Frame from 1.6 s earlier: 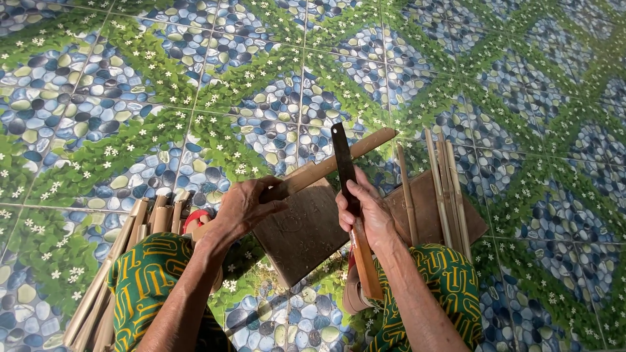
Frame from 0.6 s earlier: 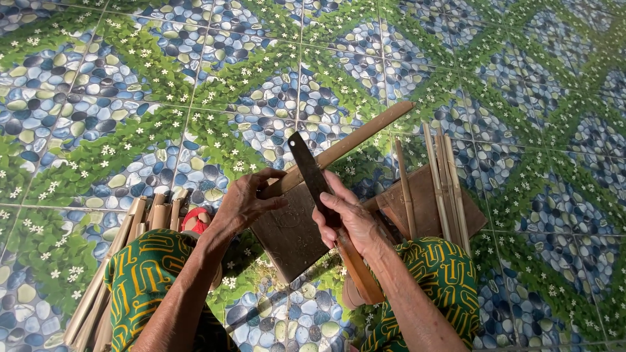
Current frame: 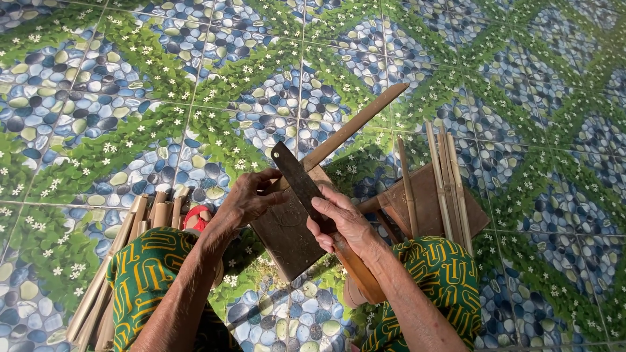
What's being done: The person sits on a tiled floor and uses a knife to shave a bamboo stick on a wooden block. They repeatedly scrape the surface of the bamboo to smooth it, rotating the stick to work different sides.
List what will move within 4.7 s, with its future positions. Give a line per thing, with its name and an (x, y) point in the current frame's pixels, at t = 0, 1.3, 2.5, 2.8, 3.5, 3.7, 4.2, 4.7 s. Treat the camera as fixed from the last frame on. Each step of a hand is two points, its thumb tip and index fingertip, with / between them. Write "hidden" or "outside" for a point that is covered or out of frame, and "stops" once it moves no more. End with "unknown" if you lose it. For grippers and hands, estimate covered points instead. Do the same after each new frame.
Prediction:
flat bamboo stick: (333, 143) (338, 137) (328, 178) (325, 176) (324, 179) (325, 180) (323, 176) (319, 173)
knife with dark blade and orange wooden handle: (325, 220) (328, 218) (364, 193) (355, 195) (353, 199) (358, 195) (343, 203) (341, 203)
left hand: (293, 195)/(287, 176) (291, 196)/(289, 183) (312, 198)/(317, 191) (316, 199)/(319, 189) (315, 199)/(314, 198) (315, 198)/(317, 194) (312, 198)/(315, 188) (306, 195)/(309, 182)
right hand: (317, 203)/(314, 185) (320, 200)/(308, 188) (356, 164)/(355, 175) (346, 168)/(349, 179) (340, 174)/(343, 185) (350, 168)/(351, 179) (332, 180)/(334, 189) (332, 181)/(332, 190)

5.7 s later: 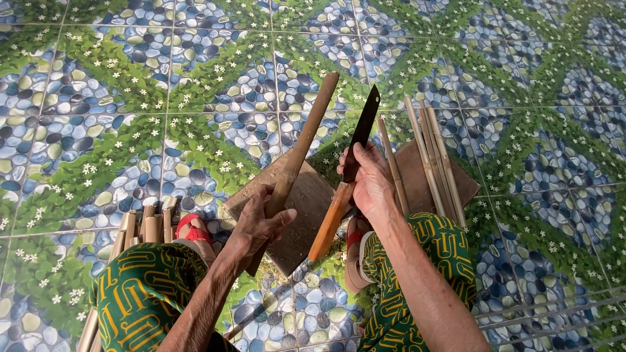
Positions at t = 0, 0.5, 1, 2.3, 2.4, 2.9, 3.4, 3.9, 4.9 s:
flat bamboo stick: (291, 170) (319, 169) (305, 155) (299, 150) (298, 151) (296, 161) (294, 162) (293, 167) (300, 174)
knife with dark blade and orange wooden handle: (348, 176) (345, 174) (332, 165) (318, 171) (317, 171) (314, 178) (312, 180) (333, 162) (385, 142)
left hand: (293, 212)/(284, 196) (317, 232)/(302, 203) (306, 224)/(292, 193) (274, 197)/(273, 188) (274, 196)/(273, 188) (274, 191)/(264, 192) (263, 193)/(262, 187) (263, 198)/(260, 194) (255, 207)/(263, 199)
right hand: (353, 143)/(356, 145) (352, 146)/(353, 146) (332, 159)/(330, 153) (311, 181)/(320, 163) (309, 182)/(321, 163) (304, 184)/(310, 164) (303, 183)/(311, 165) (326, 164)/(331, 151) (380, 139)/(380, 131)

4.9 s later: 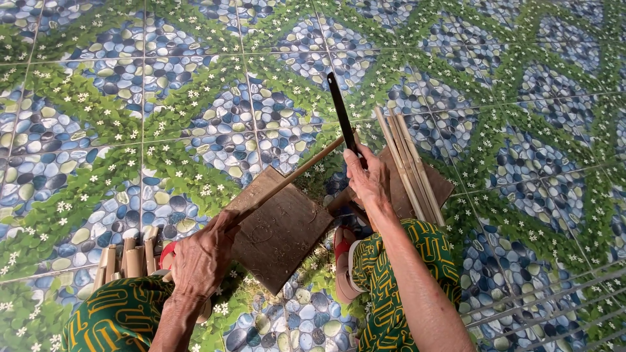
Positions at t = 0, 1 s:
flat bamboo stick: (274, 191) (149, 192)
knife with dark blade and orange wooden handle: (353, 152) (298, 196)
left hand: (232, 228)/(239, 219) (216, 198)/(229, 202)
right hand: (347, 149)/(348, 141) (281, 203)/(279, 177)

